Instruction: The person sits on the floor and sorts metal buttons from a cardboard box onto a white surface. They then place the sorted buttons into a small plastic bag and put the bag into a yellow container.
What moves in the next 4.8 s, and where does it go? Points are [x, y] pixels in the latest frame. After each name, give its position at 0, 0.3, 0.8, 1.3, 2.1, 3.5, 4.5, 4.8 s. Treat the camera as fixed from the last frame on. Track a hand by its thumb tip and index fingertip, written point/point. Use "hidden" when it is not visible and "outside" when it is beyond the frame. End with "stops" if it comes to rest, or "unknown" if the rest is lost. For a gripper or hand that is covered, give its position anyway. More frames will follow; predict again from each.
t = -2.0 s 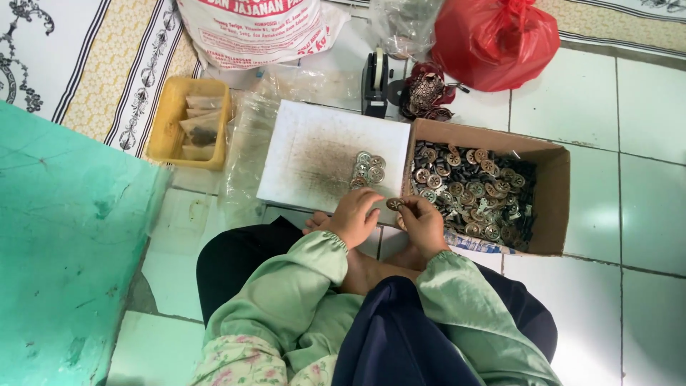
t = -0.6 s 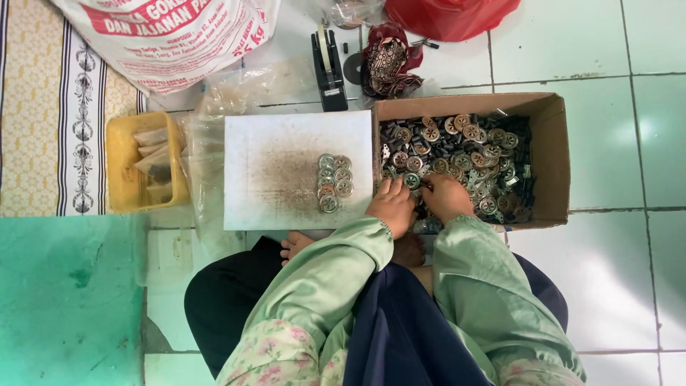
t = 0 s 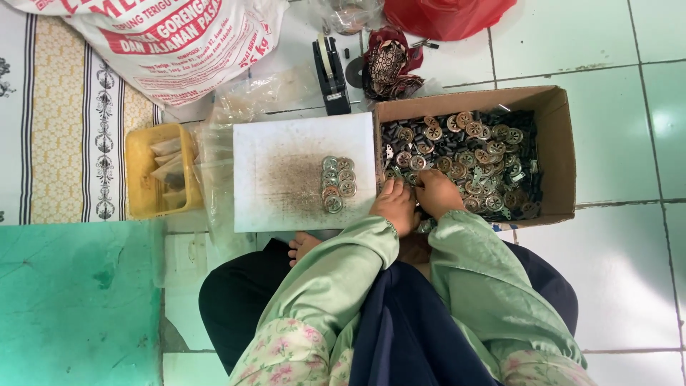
round metal button: hidden [413, 190] [347, 204] [346, 199] stops
round metal button: hidden hidden hidden hidden hidden [364, 222] [350, 204] [351, 200]
left hand: [422, 215]/[410, 196] [406, 222]/[411, 199] [342, 232]/[344, 211] [345, 228]/[346, 202] [397, 218]/[401, 201] [336, 262]/[334, 241] [339, 235]/[335, 212] [340, 233]/[337, 214]
right hand: [417, 188]/[420, 182] [422, 195]/[427, 187] [357, 201]/[359, 195] [357, 197]/[362, 187] [430, 174]/[432, 167] [374, 226]/[377, 219] [359, 202]/[363, 185] [360, 205]/[362, 192]

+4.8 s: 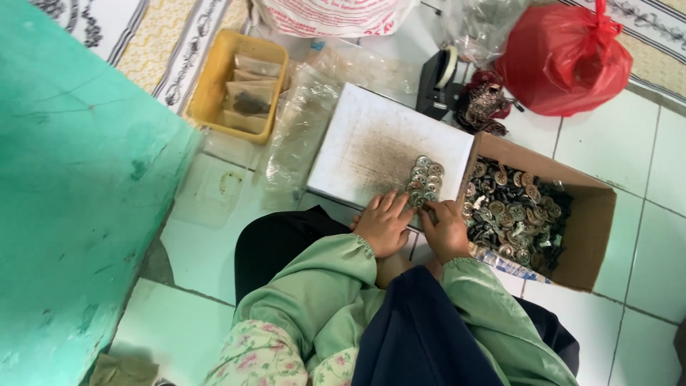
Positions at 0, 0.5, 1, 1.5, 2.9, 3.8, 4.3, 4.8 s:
small clear plastic bag: hidden hidden hidden [301, 136] [286, 160] [421, 251] [478, 284] [471, 294]
left hand: [409, 230]/[412, 212] [374, 214]/[373, 201] [278, 153]/[275, 144] [280, 146]/[285, 151] [252, 146]/[283, 150] [392, 264]/[383, 267] [445, 283]/[441, 289] [454, 305]/[490, 302]
right hand: [422, 212]/[428, 201] [375, 201]/[371, 190] [302, 129]/[303, 118] [308, 122]/[312, 117] [304, 179]/[298, 184] [439, 273]/[449, 255] [488, 293]/[498, 292] [477, 303]/[486, 300]

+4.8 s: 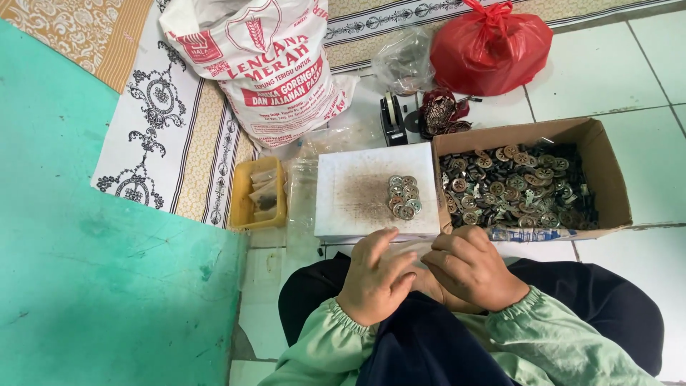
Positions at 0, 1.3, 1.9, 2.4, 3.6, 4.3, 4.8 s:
small clear plastic bag: [413, 255] [341, 231] [342, 237] [400, 248] [421, 245] [418, 247] [414, 247]
round metal button: [414, 205] [414, 205] [414, 205] [414, 205] [417, 207] [413, 231] hidden
round metal button: [406, 212] [410, 212] [410, 208] [402, 229] hidden hidden hidden
left hand: [413, 271]/[413, 252] [344, 256]/[354, 240] [341, 261]/[354, 240] [384, 249]/[402, 227] [408, 257]/[417, 233] [403, 251]/[417, 231] [404, 257]/[414, 236]
right hand: [427, 262]/[428, 255] [413, 216]/[415, 201] [411, 216]/[409, 210] [406, 242]/[400, 243] [431, 212]/[428, 205] [422, 234]/[417, 229] [403, 216]/[403, 203]

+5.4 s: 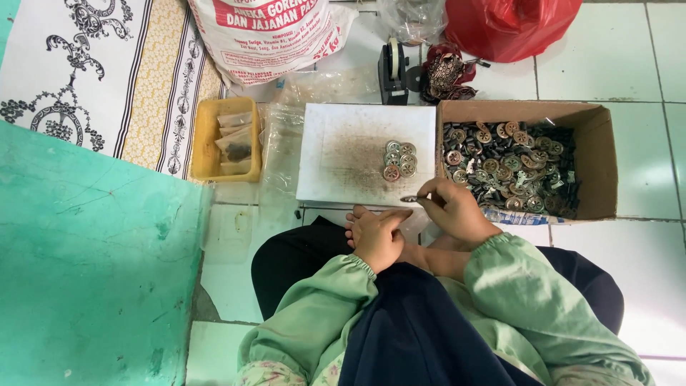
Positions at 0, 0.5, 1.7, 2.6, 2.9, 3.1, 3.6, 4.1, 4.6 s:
small clear plastic bag: [416, 225] [425, 218] [368, 188] [344, 187] [346, 187] [349, 193] [350, 194] [332, 208] [345, 206]
round metal button: [407, 168] [407, 168] [383, 166] hidden hidden hidden hidden hidden hidden
round metal button: [408, 161] [408, 161] hidden [410, 161] [401, 146] [358, 178] hidden hidden hidden
round copper-toned metal button: [391, 173] [391, 173] [391, 173] [391, 173] [391, 173] [391, 173] [391, 173] [394, 173] [345, 195]
left hand: [398, 228]/[412, 208] [406, 227]/[426, 209] [347, 178]/[363, 149] [324, 197]/[337, 168] [328, 195]/[339, 166] [331, 191]/[342, 162] [320, 197]/[336, 169] [311, 212]/[322, 185] [323, 201]/[334, 173]
right hand: [422, 201]/[416, 192] [429, 185]/[427, 178] [389, 165]/[383, 161] [407, 168]/[418, 159] [412, 154]/[417, 149] [371, 172]/[364, 168] [400, 174]/[401, 166] [390, 183]/[397, 170] [353, 188]/[349, 180]

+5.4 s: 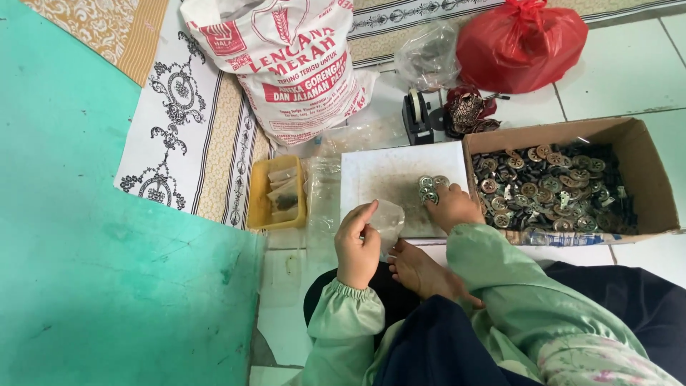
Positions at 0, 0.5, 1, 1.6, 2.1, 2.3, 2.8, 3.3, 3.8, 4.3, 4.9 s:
small clear plastic bag: [385, 222] [392, 221] [380, 204] [394, 226] [393, 225] [396, 216] [395, 213] [388, 218] [393, 214] [389, 216] [390, 223]
round metal button: [430, 195] [396, 194] hidden hidden hidden hidden hidden hidden hidden hidden hidden
round metal button: [441, 182] [441, 182] [441, 182] [444, 186] [395, 211] hidden hidden hidden hidden hidden hidden
round metal button: [426, 182] [426, 182] [426, 182] [426, 182] [426, 182] [426, 182] [426, 182] [429, 187] [429, 186] [430, 185] [400, 197]
left hand: [365, 227]/[374, 200] [372, 219]/[378, 192] [356, 211]/[366, 178] [369, 231]/[379, 202] [373, 220]/[383, 194] [370, 215]/[388, 202] [372, 212]/[387, 205] [368, 220]/[381, 198] [367, 212]/[380, 188] [369, 220]/[381, 195] [370, 215]/[382, 193]
right hand: [427, 201]/[441, 199] [402, 192]/[396, 185] [446, 179]/[447, 172] [448, 191]/[448, 182] [406, 208]/[398, 205] [422, 191]/[416, 187] [431, 194]/[434, 185] [431, 194]/[432, 188] [416, 183]/[415, 175] [432, 186]/[434, 175] [408, 198]/[403, 192]

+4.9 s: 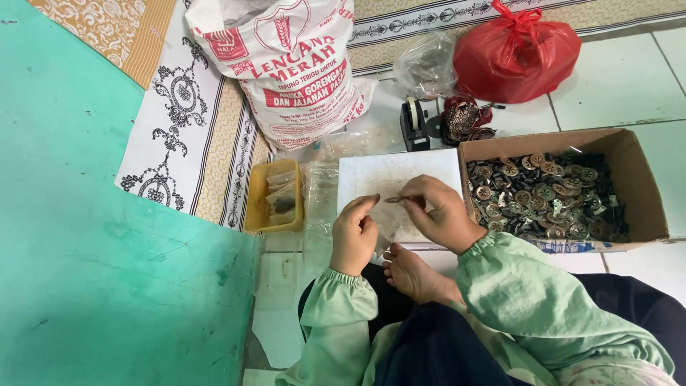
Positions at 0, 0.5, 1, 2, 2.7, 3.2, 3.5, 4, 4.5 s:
small clear plastic bag: [385, 225] [396, 240] [461, 267] [424, 195] [421, 200] [425, 205] [424, 207] stops
left hand: [366, 217]/[378, 195] [376, 231]/[391, 231] [438, 273]/[433, 272] [410, 223]/[416, 221] [415, 213]/[419, 203] [422, 214]/[420, 189] [422, 214]/[420, 190] [423, 218]/[420, 188] [408, 234]/[414, 222]
right hand: [403, 200]/[398, 194] [418, 230]/[419, 223] [491, 260]/[502, 261] [445, 221]/[448, 220] [440, 211]/[436, 193] [425, 204]/[421, 184] [423, 205]/[419, 185] [427, 221]/[422, 200] [432, 225]/[424, 211]

